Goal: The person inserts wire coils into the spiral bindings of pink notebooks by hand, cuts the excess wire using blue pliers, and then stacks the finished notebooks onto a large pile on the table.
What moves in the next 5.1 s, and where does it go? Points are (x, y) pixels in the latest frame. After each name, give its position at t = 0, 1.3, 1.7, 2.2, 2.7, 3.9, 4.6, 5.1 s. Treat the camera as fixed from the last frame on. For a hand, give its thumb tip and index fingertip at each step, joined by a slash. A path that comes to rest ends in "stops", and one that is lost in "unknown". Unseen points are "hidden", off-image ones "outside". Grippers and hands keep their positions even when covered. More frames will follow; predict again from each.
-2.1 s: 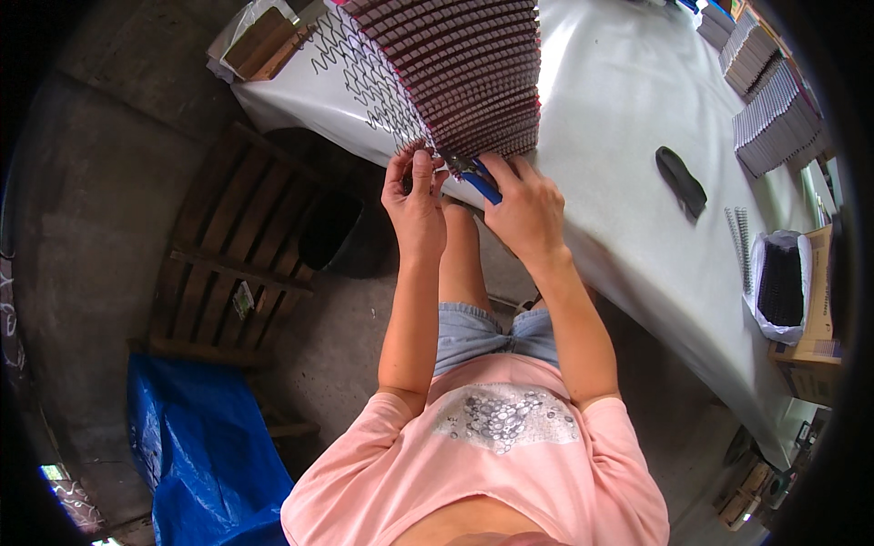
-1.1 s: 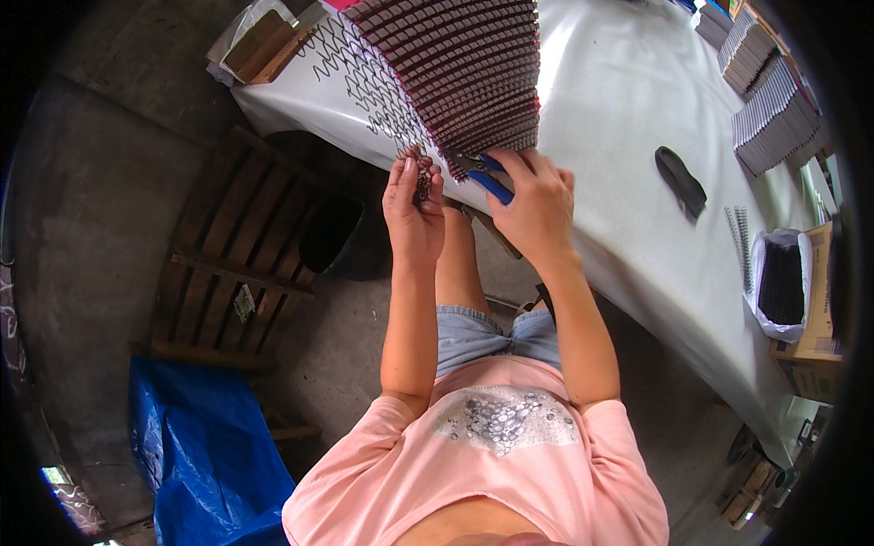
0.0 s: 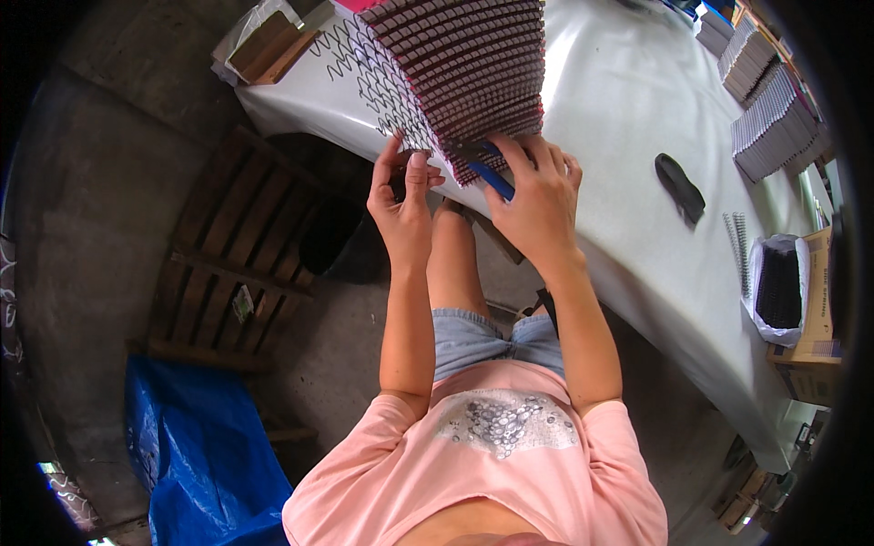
blue-handled pliers: (483, 165) (475, 157) (484, 152) (478, 152) (472, 148) (699, 269) (707, 280) (503, 157)
bunch of black wire coil offcuts: (402, 175) (398, 164) (393, 169) (393, 165) (385, 165) hidden hidden hidden
left hand: (417, 156)/(406, 138) (416, 143)/(414, 133) (415, 146)/(407, 127) (411, 140)/(412, 130) (412, 140)/(408, 124) (309, 52)/(313, 46) (235, 6)/outside (415, 124)/(399, 107)
right hand: (493, 181)/(497, 136) (492, 173)/(487, 136) (493, 171)/(495, 126) (491, 173)/(489, 133) (483, 166)/(486, 121) (696, 274)/(709, 260) (703, 284)/(717, 267) (510, 179)/(509, 121)

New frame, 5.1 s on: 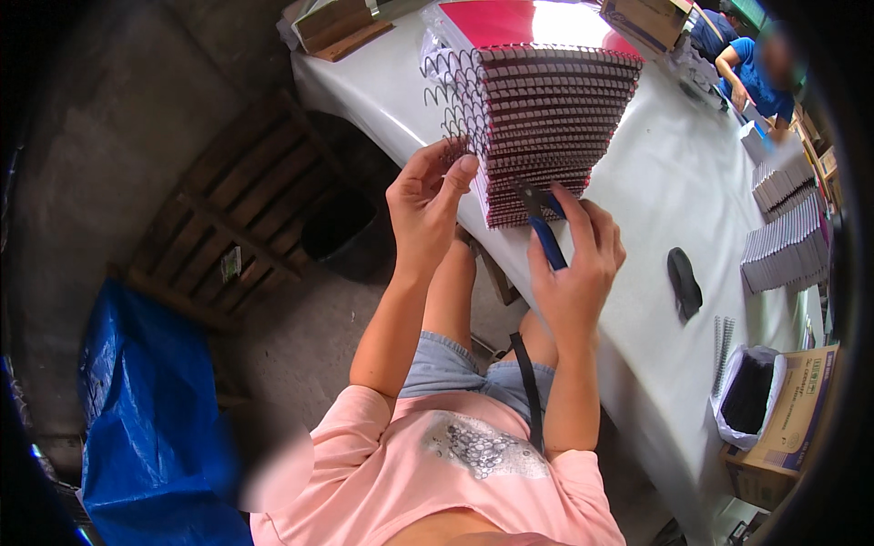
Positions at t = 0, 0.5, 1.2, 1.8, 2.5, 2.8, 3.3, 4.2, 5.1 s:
blue-handled pliers: (541, 218) (526, 196) (532, 197) (519, 193) (528, 182) (524, 183) (523, 175) (539, 170) (538, 160)
bunch of black wire coil offcuts: hidden hidden (440, 170) (435, 191) (438, 162) (445, 162) (438, 168) (426, 182) (432, 156)
left hand: (474, 162)/(461, 139) (464, 151)/(460, 141) (464, 161)/(456, 142) (465, 172)/(460, 160) (474, 136)/(469, 128) (475, 133)/(466, 133) (474, 144)/(465, 136) (408, 132)/(432, 128) (472, 126)/(465, 111)
right hand: (539, 239)/(559, 188) (527, 223)/(545, 170) (529, 219)/(553, 171) (522, 215)/(533, 175) (536, 207)/(551, 153) (520, 212)/(536, 168) (525, 201)/(548, 154) (546, 197)/(563, 141) (548, 190)/(565, 134)

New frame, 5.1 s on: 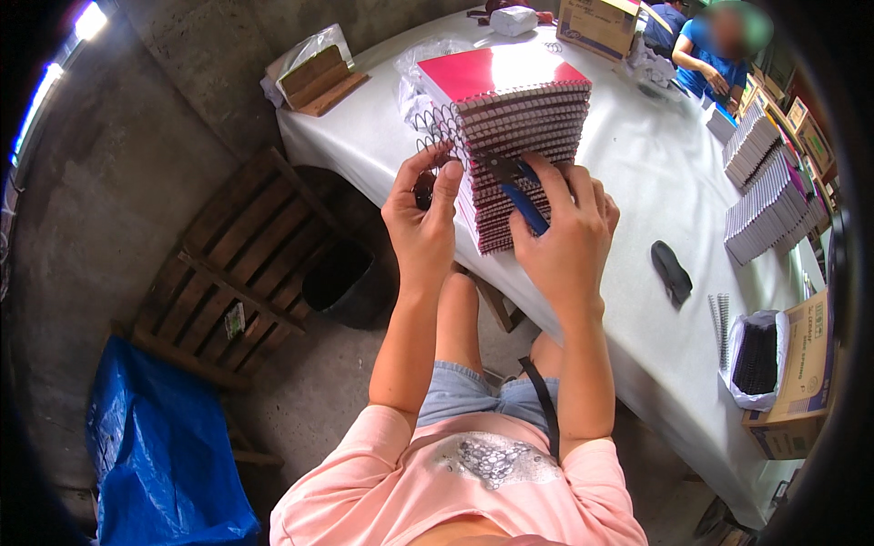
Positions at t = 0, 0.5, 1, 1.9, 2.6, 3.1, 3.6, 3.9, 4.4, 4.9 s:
blue-handled pliers: (515, 184) (514, 187) (513, 176) (514, 179) (511, 171) (527, 171) (509, 163) (512, 170) (512, 157) (569, 143)
bunch of black wire coil offcuts: (425, 194) (419, 203) (437, 198) (433, 175) (420, 181) (441, 194) (411, 167) (410, 166) stops
left hand: (456, 163)/(447, 151) (443, 171)/(444, 160) (417, 150)/(440, 129) (451, 146)/(439, 122) (436, 153)/(439, 133) (400, 159)/(431, 143) (433, 130)/(435, 129) (437, 132)/(429, 117) (439, 134)/(433, 115) (431, 132)/(428, 114)
right hand: (528, 209)/(535, 157) (515, 203)/(520, 169) (517, 198)/(530, 148) (519, 196)/(523, 159) (517, 190)/(526, 145) (525, 194)/(540, 137) (524, 187)/(527, 135) (519, 196)/(527, 146) (522, 185)/(527, 127) (562, 155)/(570, 111)

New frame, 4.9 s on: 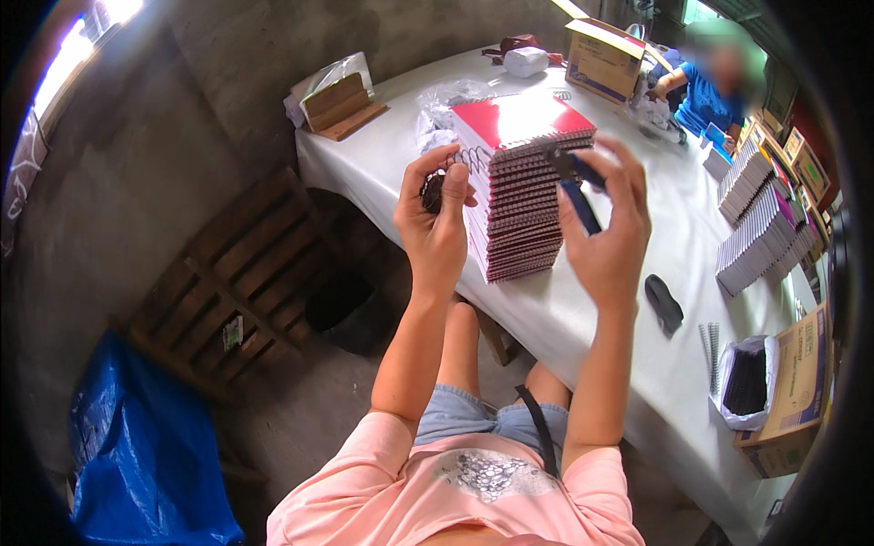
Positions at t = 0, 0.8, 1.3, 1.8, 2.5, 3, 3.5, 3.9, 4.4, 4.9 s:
blue-handled pliers: (575, 182) (719, 244) (593, 185) (562, 176) (533, 200) (536, 213) (524, 213) (519, 212) (522, 223) (521, 223)
left hand: (460, 166)/(457, 150) (461, 50)/(451, 58) (457, 120)/(478, 92) (477, 117)/(499, 114) (468, 115)/(497, 115) (469, 116)/(495, 117) (465, 116)/(489, 113) (460, 114)/(486, 113) stops
right hand: (568, 192)/(577, 154) (689, 233)/(708, 207) (563, 185)/(591, 146) (541, 183)/(559, 144) (523, 212)/(527, 169) (525, 222)/(521, 192) (516, 226)/(518, 187) (515, 222)/(515, 188) (512, 233)/(522, 192) (511, 233)/(509, 205)

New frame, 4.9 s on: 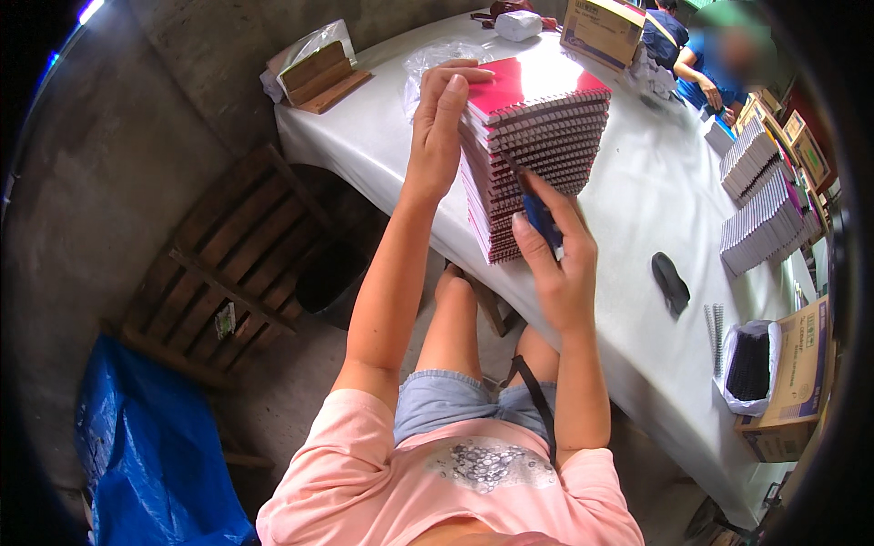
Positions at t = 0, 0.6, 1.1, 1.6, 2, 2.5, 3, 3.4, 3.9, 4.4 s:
blue-handled pliers: (534, 206) (518, 218) (527, 214) (522, 213) (523, 217) (530, 223) (522, 225) (526, 215) (529, 212) (539, 202)
left hand: (454, 80)/(488, 80) (451, 80)/(486, 78) (450, 77)/(482, 74) (450, 80)/(483, 78) (447, 77)/(481, 74) (444, 74)/(478, 71) stops
right hand: (523, 217)/(518, 184) (524, 216)/(516, 184) (519, 229)/(527, 183) (522, 226)/(511, 203) (513, 231)/(521, 187) (521, 230)/(523, 195) (503, 242)/(510, 196) (520, 231)/(528, 188) (521, 227)/(522, 190) (536, 218)/(519, 186)

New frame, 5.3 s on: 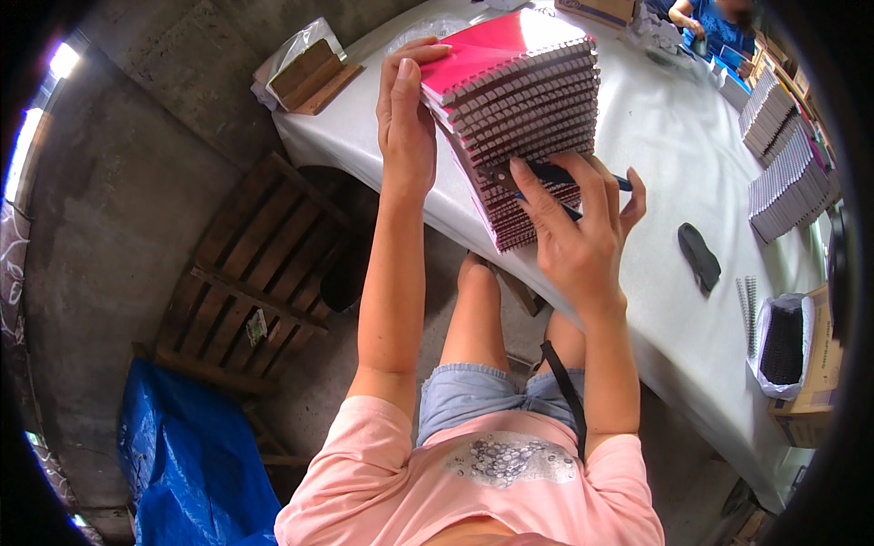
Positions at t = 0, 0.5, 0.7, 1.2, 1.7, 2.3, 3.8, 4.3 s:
blue-handled pliers: (535, 180) (522, 209) (504, 225) (530, 218) (511, 211) (518, 215) (521, 235) (519, 230)
right hand: (535, 205)/(514, 168) (512, 219)/(512, 181) (520, 221)/(503, 198) (515, 232)/(525, 189) (507, 227)/(503, 197) (511, 227)/(515, 189) (509, 242)/(517, 203) (507, 233)/(511, 198)

